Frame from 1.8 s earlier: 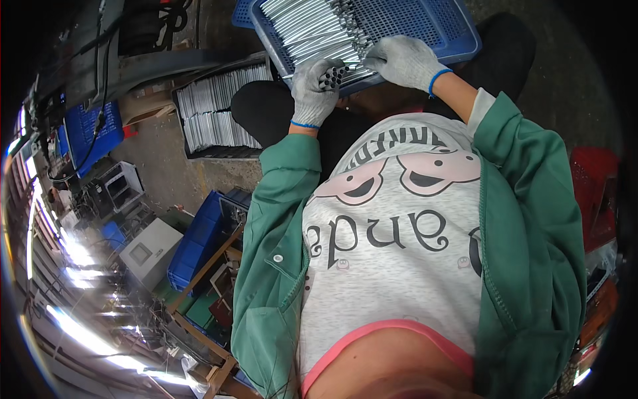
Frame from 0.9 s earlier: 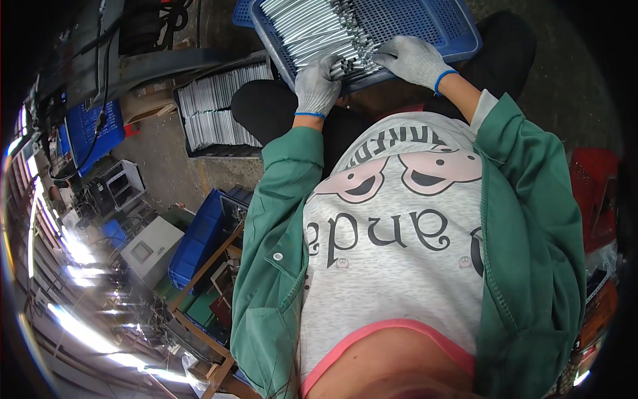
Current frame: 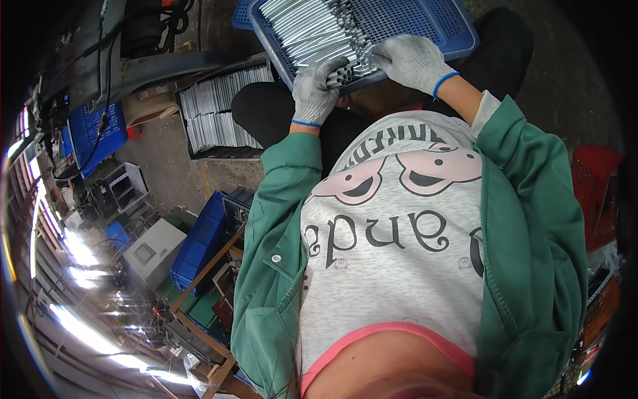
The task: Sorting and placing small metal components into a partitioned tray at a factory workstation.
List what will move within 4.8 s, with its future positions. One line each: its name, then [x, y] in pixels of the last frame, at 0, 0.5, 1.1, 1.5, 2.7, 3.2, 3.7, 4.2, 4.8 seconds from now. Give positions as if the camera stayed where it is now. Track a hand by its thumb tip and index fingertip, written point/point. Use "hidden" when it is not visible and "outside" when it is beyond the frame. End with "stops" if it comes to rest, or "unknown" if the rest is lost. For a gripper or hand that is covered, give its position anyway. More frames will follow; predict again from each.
small blue-handled deburring tool: [370, 55] [373, 58] [368, 63] [379, 57] [322, 97] [317, 111] [306, 105] [305, 103] [296, 105]
bundle of silver metal tubes: [333, 77] [333, 82] [332, 81] [326, 73] [294, 130] [293, 136] [284, 135] [287, 131] [292, 131]
left hand: [336, 82]/[341, 64] [340, 82]/[345, 65] [338, 81]/[344, 66] [327, 75]/[335, 59] [302, 123]/[296, 109] [297, 126]/[292, 114] [289, 128]/[285, 116] [297, 124]/[291, 114] [308, 133]/[295, 120]
right hand: [378, 58]/[383, 57] [380, 60]/[387, 61] [375, 65]/[380, 64] [384, 61]/[390, 60] [329, 93]/[328, 83] [323, 110]/[327, 103] [311, 111]/[316, 102] [311, 106]/[310, 93] [300, 110]/[299, 99]

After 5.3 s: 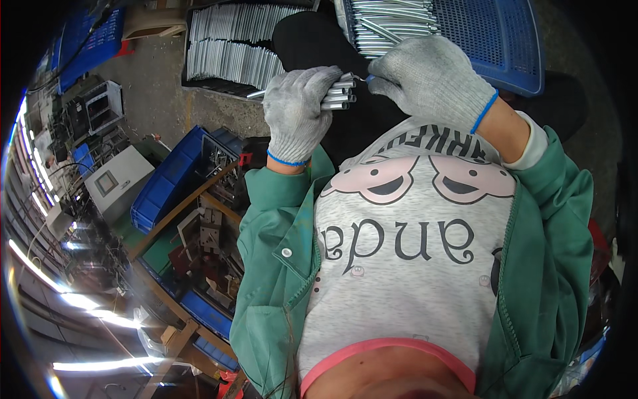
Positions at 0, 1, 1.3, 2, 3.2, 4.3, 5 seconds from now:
small blue-handled deburring tool: [369, 79] [362, 76] [386, 27] [444, 30] [374, 57] [377, 61] [374, 66]
bundle of silver metal tubes: [325, 93] [322, 96] [320, 70] [381, 35] [325, 86] stops
left hand: [330, 91]/[339, 72] [333, 92]/[336, 71] [335, 64]/[340, 41] [383, 37]/[399, 25] [343, 79]/[346, 62] [346, 85]/[339, 68] [342, 82]/[344, 66]
right hand: [380, 76]/[388, 74] [375, 74]/[375, 67] [389, 39]/[390, 33] [449, 34]/[449, 28] [388, 61]/[391, 55] [386, 64]/[386, 53] [383, 68]/[393, 65]

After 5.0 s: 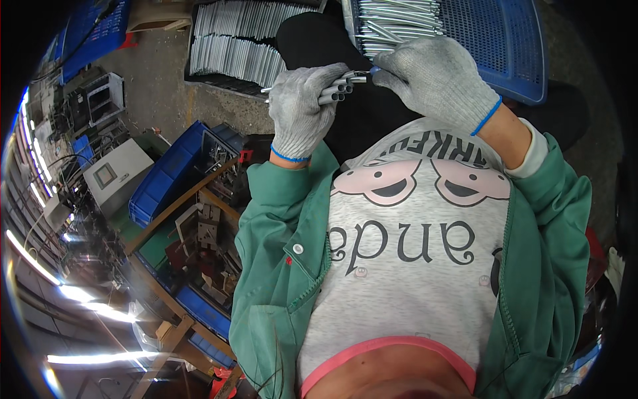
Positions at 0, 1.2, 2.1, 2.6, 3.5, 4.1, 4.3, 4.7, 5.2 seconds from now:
small blue-handled deburring tool: [374, 70] [375, 51] [430, 40] [388, 60] [378, 61] [391, 56] [388, 58] stops
bundle of silver metal tubes: [327, 90] [327, 77] [363, 46] [333, 79] [333, 83] [338, 76] [336, 79] [336, 84] [334, 86]
left hand: [342, 84]/[344, 69] [346, 74]/[347, 57] [377, 49]/[387, 32] [347, 74]/[352, 59] [355, 75]/[355, 58] [352, 82]/[353, 61] [349, 81]/[353, 61] [357, 83]/[364, 66] [349, 79]/[358, 64]
right hand: [383, 73]/[393, 70] [384, 57]/[388, 54] [438, 46]/[440, 36] [398, 67]/[397, 49] [387, 66]/[392, 57] [397, 64]/[399, 51] [398, 72]/[396, 55] [398, 67]/[402, 57] [398, 79]/[400, 68]

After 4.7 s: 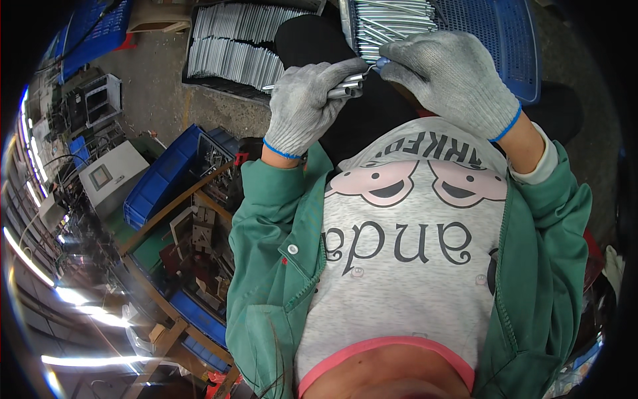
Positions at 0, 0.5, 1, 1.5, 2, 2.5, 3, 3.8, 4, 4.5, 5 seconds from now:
small blue-handled deburring tool: [381, 63] [379, 62] [380, 64] [444, 28] [496, 78] [498, 82] [483, 75] [433, 77] [429, 81] [430, 75] [428, 80]
bundle of silver metal tubes: [331, 86] [329, 88] [329, 85] [351, 40] [385, 26] outside outside [374, 68] [380, 75] [370, 79] [372, 76]
left hand: [352, 86]/[359, 69] [344, 81]/[353, 67] [348, 80]/[355, 67] [370, 37]/[378, 23] [392, 26]/[403, 13] outside outside [381, 73]/[389, 61] [387, 79]/[398, 68] [393, 84]/[400, 67] [398, 82]/[402, 65]
right hand: [392, 69]/[396, 60] [392, 80]/[394, 70] [391, 75]/[388, 64] [450, 36]/[451, 27] [498, 88]/[501, 80] [497, 91]/[501, 83] [485, 85]/[489, 75] [442, 89]/[443, 71] [441, 92]/[443, 77] [442, 86]/[445, 78] [435, 91]/[439, 81]

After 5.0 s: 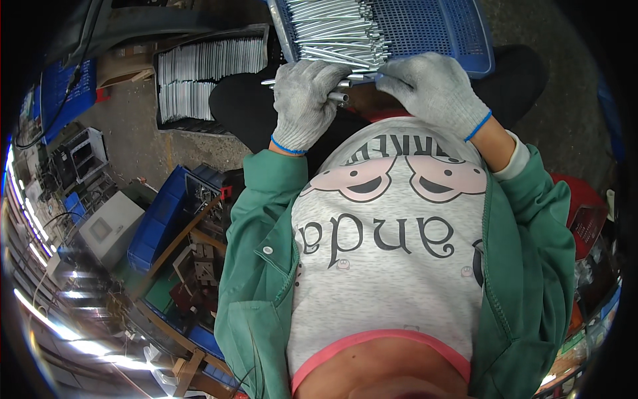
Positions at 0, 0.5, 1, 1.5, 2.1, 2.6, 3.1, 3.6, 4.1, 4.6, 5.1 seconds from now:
small blue-handled deburring tool: [378, 76] [387, 57] [364, 59] [330, 73] [328, 88] [323, 89] [324, 77] [322, 88] [317, 85] [321, 78] [353, 29]
bundle of silver metal tubes: [323, 87] [313, 57] [299, 72] [283, 106] [281, 111] [279, 111] [280, 113] [276, 116] [270, 114] [273, 111] [263, 77]
left hand: [349, 86]/[348, 69] [326, 55]/[333, 43] [319, 66]/[317, 56] [304, 97]/[301, 89] [301, 97]/[298, 90] [298, 97]/[295, 89] [298, 102]/[289, 96] [302, 108]/[298, 102] [298, 103]/[297, 95] [299, 102]/[299, 94] [306, 64]/[301, 57]
right hand: [387, 84]/[390, 73] [395, 63]/[397, 55] [372, 65]/[370, 52] [342, 77]/[335, 61] [335, 85]/[339, 80] [332, 89]/[335, 82] [331, 81]/[331, 70] [331, 88]/[326, 74] [329, 88]/[330, 80] [332, 79]/[336, 73] [358, 40]/[352, 31]

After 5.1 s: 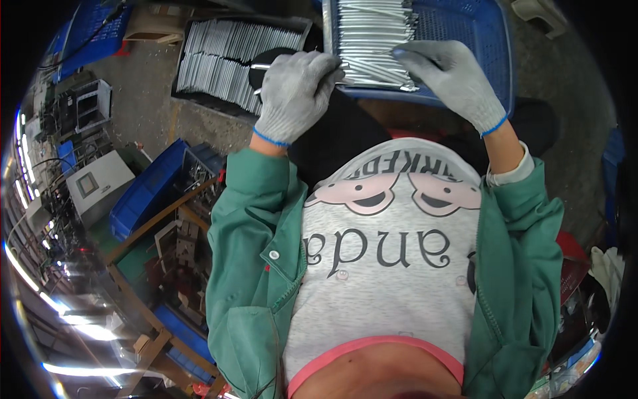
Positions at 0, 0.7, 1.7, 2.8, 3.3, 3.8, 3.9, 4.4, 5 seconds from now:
small blue-handled deburring tool: [397, 53] [445, 110] [447, 121] [421, 103] [418, 84] [431, 69] [432, 69] [423, 71] [385, 118]
bundle of silver metal tubes: hidden hidden hidden hidden hidden hidden hidden [249, 82] [341, 60]
left hand: [342, 73]/[339, 65] [376, 87]/[383, 52] [395, 48]/[396, 1] [211, 67]/[214, 65] [232, 93]/[249, 92] [245, 99]/[257, 98] [248, 101]/[259, 100] [236, 87]/[242, 83] [341, 56]/[336, 40]
right hand: [399, 65]/[394, 54] [447, 118]/[452, 112] [448, 128]/[451, 120] [418, 107]/[423, 100] [419, 87]/[429, 102] [432, 72]/[439, 79] [434, 71]/[439, 78] [421, 73]/[431, 90] [393, 53]/[371, 61]

